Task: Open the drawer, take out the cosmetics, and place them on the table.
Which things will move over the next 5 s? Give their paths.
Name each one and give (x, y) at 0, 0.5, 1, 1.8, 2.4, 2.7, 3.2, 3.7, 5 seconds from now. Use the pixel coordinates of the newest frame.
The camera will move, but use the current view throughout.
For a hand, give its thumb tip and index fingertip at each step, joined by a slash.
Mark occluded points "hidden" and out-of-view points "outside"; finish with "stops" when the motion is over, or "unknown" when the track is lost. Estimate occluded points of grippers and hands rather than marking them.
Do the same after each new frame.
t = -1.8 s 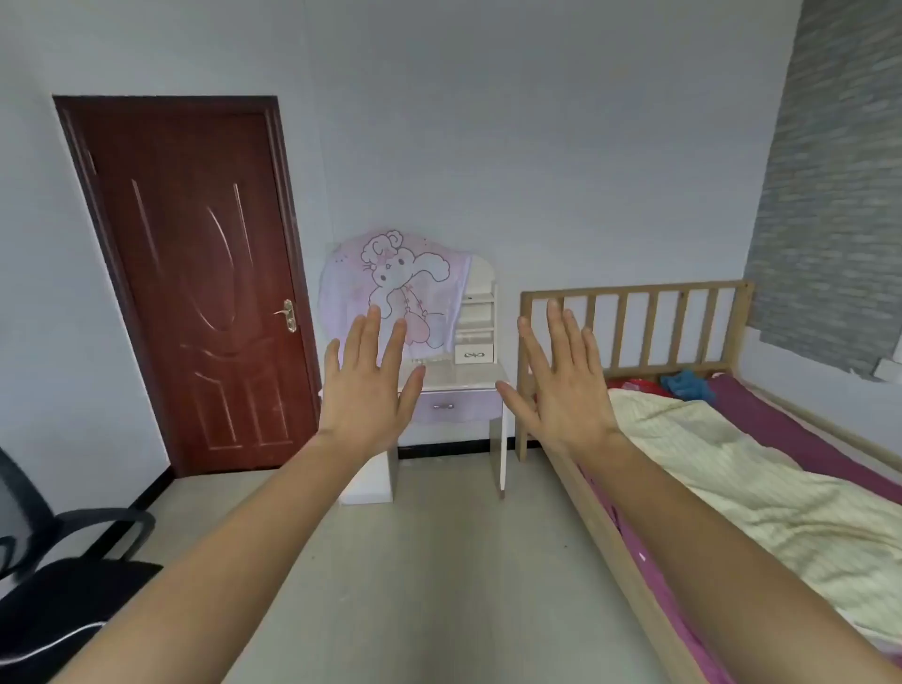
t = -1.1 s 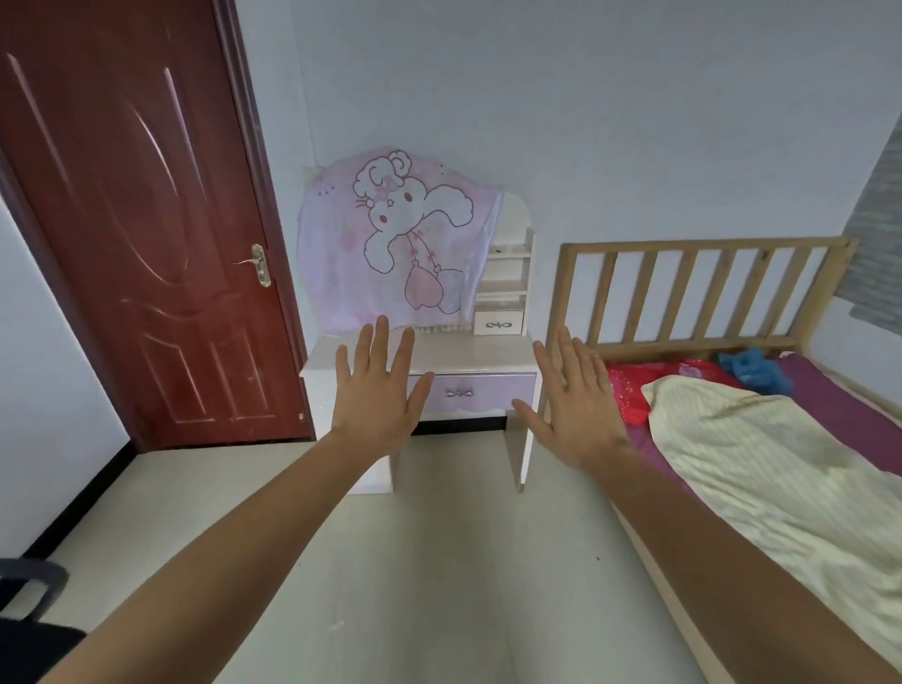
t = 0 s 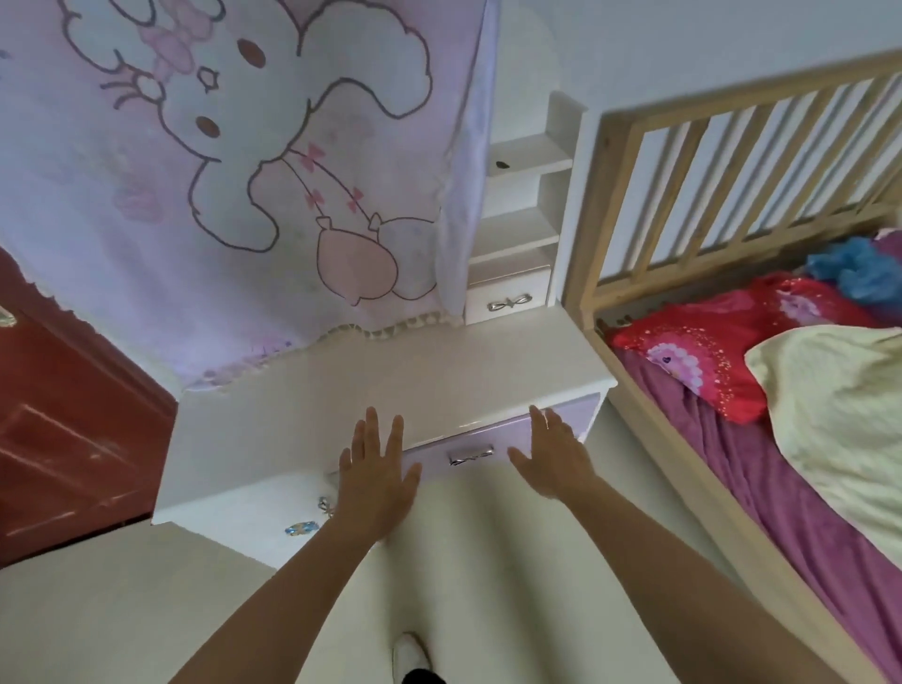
wooden drawer with lilac front: (472, 451) (472, 451) (467, 445) (485, 466) (495, 491) stops
brown eyeshadow palette: hidden hidden hidden (393, 433) (393, 433) (393, 433) (393, 433) (368, 463) (365, 446)
clear false eyelash tray: hidden hidden hidden (417, 438) (417, 438) (417, 438) (417, 438) (411, 470) (443, 421)
left hand: (420, 459)/(396, 417) (417, 457)/(401, 430) (412, 463)/(401, 433) (418, 515)/(413, 512) (421, 579)/(426, 563) (424, 600)/(432, 581) (416, 543)/(402, 536) (382, 527)/(383, 486) (365, 468)/(350, 458)
right hand: (509, 443)/(536, 402) (461, 450)/(479, 451) (468, 405)/(461, 431) (486, 475)/(487, 488) (502, 522)/(509, 528) (504, 534)/(513, 541) (514, 501)/(548, 463) (424, 503)/(460, 491) (482, 401)/(471, 428)

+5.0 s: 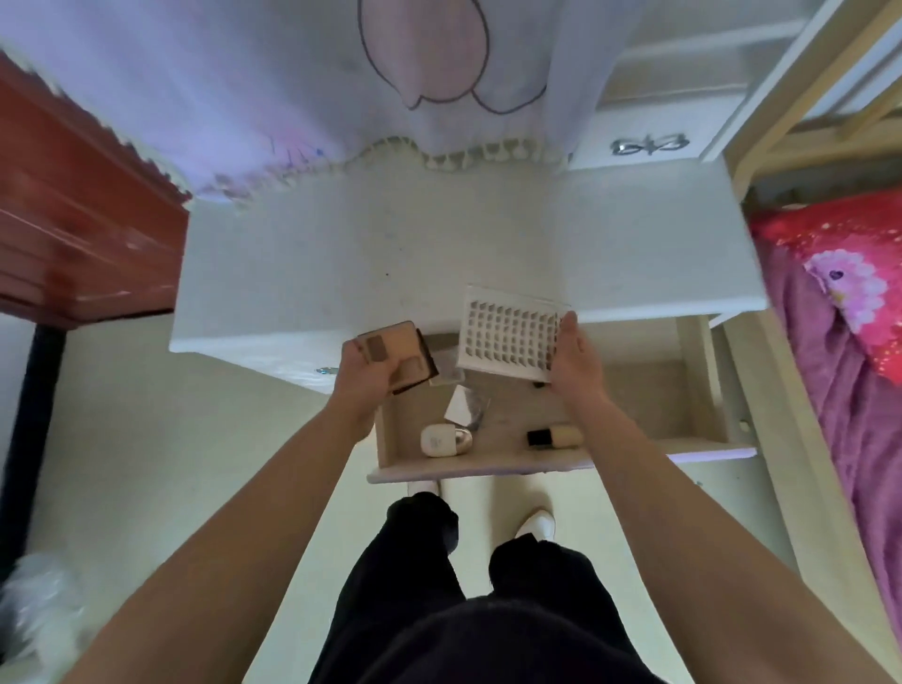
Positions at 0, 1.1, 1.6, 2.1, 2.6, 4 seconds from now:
brown eyeshadow palette: (396, 357) (241, 222) (251, 228) stops
clear false eyelash tray: (512, 334) (302, 214) (309, 221) stops
white oval bottle with rose-gold cap: (444, 440) (444, 440) (444, 440) (444, 440) (442, 418) (444, 397)
small silver box: (465, 408) (465, 408) (465, 408) (465, 408) (486, 407) (481, 369)
pink rounded compact: (518, 347) (518, 347) (518, 347) (518, 347) (518, 347) (499, 365)
left hand: (396, 360)/(380, 341) (237, 219)/(238, 231) (312, 273)/(292, 236) (436, 422)/(430, 392) (441, 425)/(433, 409) (445, 406)/(444, 378)
right hand: (571, 307)/(542, 332) (312, 235)/(339, 226) (427, 306)/(441, 299) (484, 411)/(496, 387) (482, 418)/(497, 420) (476, 379)/(492, 373)

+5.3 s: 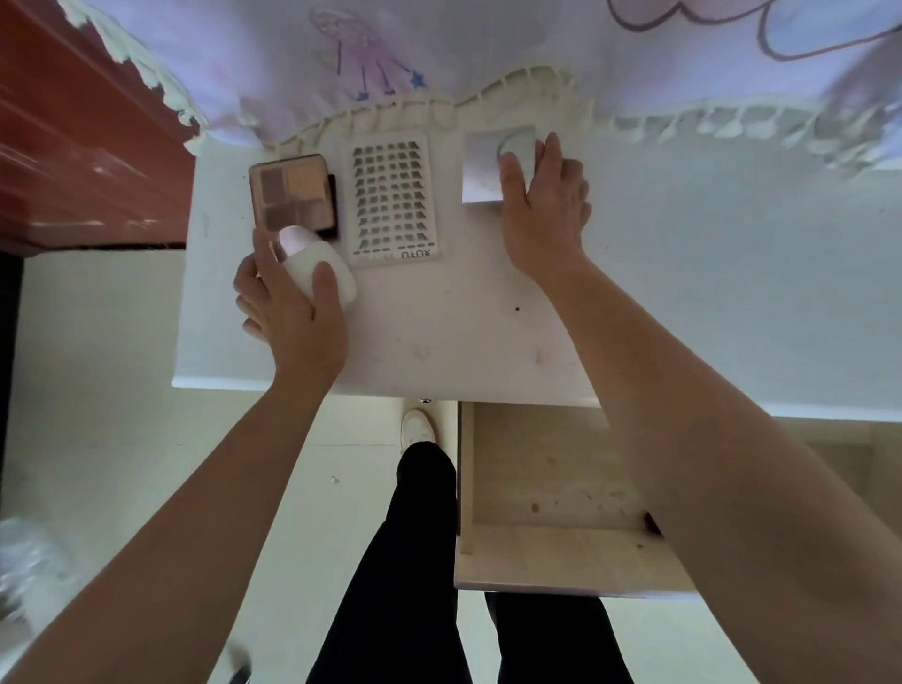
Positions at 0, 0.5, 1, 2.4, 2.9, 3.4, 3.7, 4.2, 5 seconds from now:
pink rounded compact: (536, 162) (523, 189) stops
beige foundation bottle with black cap: (654, 523) (654, 523) (679, 519) (576, 478) (549, 460) (524, 432) (398, 348) (252, 296) (260, 252)
dark rectangular foundation bottle: (721, 443) (721, 443) (721, 443) (706, 408) (687, 458) (664, 502) (592, 377) (417, 323) (469, 294)
small holographic box: (708, 406) (708, 406) (708, 406) hidden (680, 428) (656, 471) (574, 330) (382, 309) (380, 284)
left hand: (321, 268)/(259, 234) (444, 303)/(420, 259) (596, 498)/(594, 459) (594, 501)/(573, 472) (569, 485)/(545, 454) (550, 478)/(525, 445) (420, 382)/(387, 349) (244, 306)/(212, 296) (269, 251)/(220, 237)
right hand: (512, 157)/(557, 133) (603, 271)/(610, 260) (703, 549)/(715, 517) (704, 429)/(723, 406) (679, 452)/(700, 416) (655, 510)/(673, 456) (586, 386)/(603, 304) (405, 337)/(395, 290) (438, 258)/(483, 215)

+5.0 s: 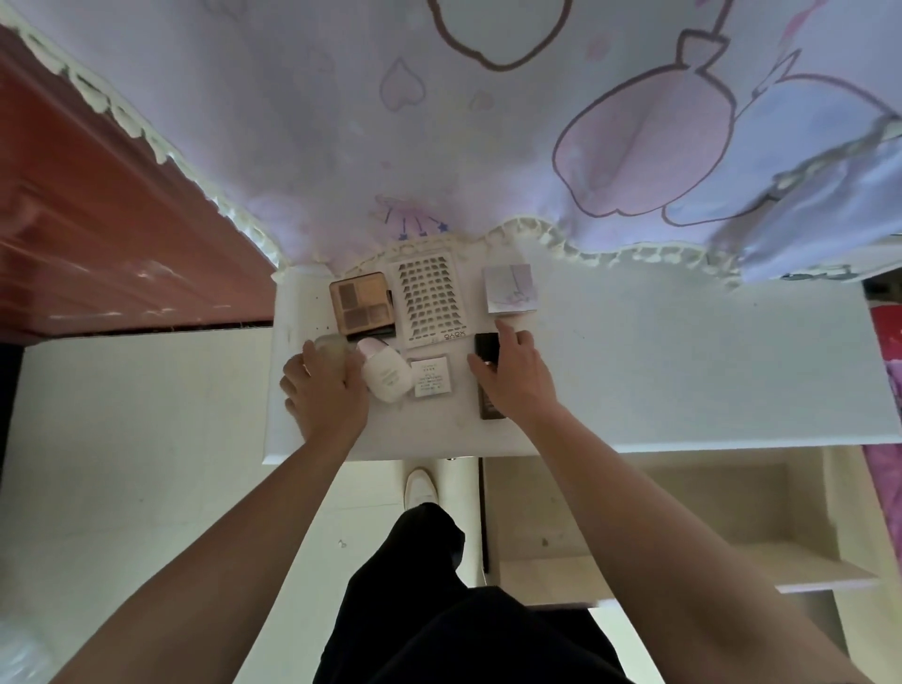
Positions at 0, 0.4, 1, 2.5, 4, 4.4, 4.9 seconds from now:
wooden drawer with lilac front: (676, 525) (676, 525) (676, 525) (676, 525) (661, 512) (679, 506) (670, 506)
beige foundation bottle with black cap: (330, 353) (323, 376) stops
round jar with white lid: hidden hidden (589, 444) (566, 334) (529, 305) stops
left hand: (351, 357)/(310, 347) (533, 429)/(510, 382) (533, 477)/(564, 426) (481, 403)/(480, 367) (596, 605)/(590, 585) (593, 572)/(587, 563) (570, 568)/(583, 560)
right hand: (473, 355)/(499, 322) (644, 432)/(638, 433) (592, 479)/(603, 430) (549, 352)/(581, 311) (701, 582)/(708, 586) (711, 563)/(700, 563) (700, 556)/(697, 564)

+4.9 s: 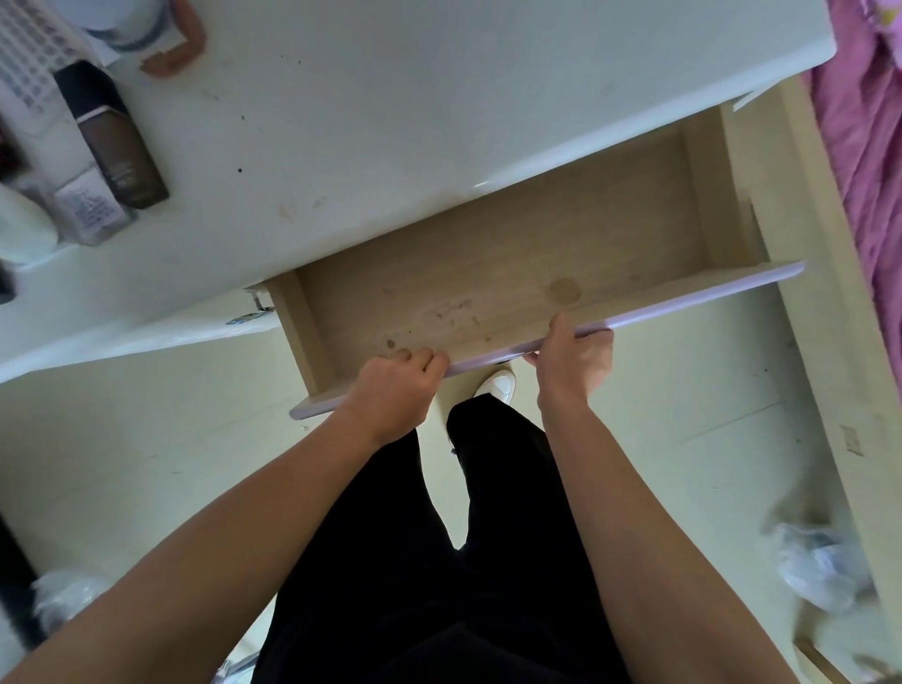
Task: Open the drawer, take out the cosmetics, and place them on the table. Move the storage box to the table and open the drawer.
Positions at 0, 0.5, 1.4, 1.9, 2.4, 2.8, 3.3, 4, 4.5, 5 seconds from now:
wooden drawer with lilac front: (521, 275) (536, 277) (541, 237) (518, 208) (483, 223) stops
left hand: (415, 384)/(425, 371) (446, 401)/(452, 384) (427, 302)/(358, 202) (382, 234)/(352, 178) unknown
right hand: (556, 320)/(561, 332) (581, 337)/(590, 344) (544, 197)/(547, 253) (502, 111)/(511, 182) unknown

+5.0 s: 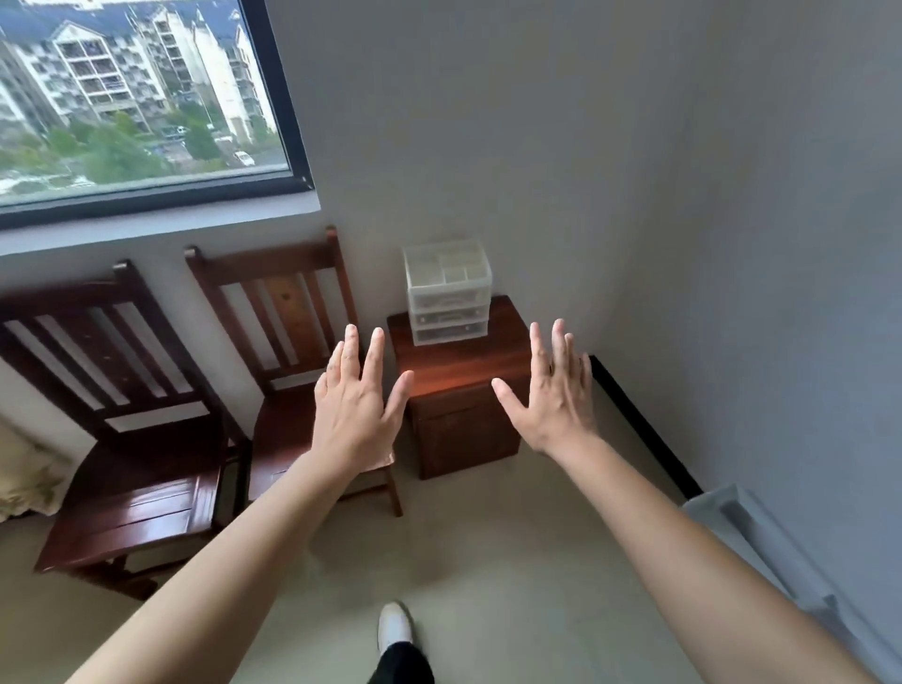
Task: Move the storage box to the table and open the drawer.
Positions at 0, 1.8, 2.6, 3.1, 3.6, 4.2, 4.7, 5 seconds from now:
translucent white storage box with drawers: (448, 290) (428, 269) outside hidden hidden hidden hidden hidden
left hand: (406, 373)/(375, 330) (407, 281)/(407, 283) outside unknown
right hand: (499, 379)/(541, 326) (469, 252)/(459, 255) outside unknown

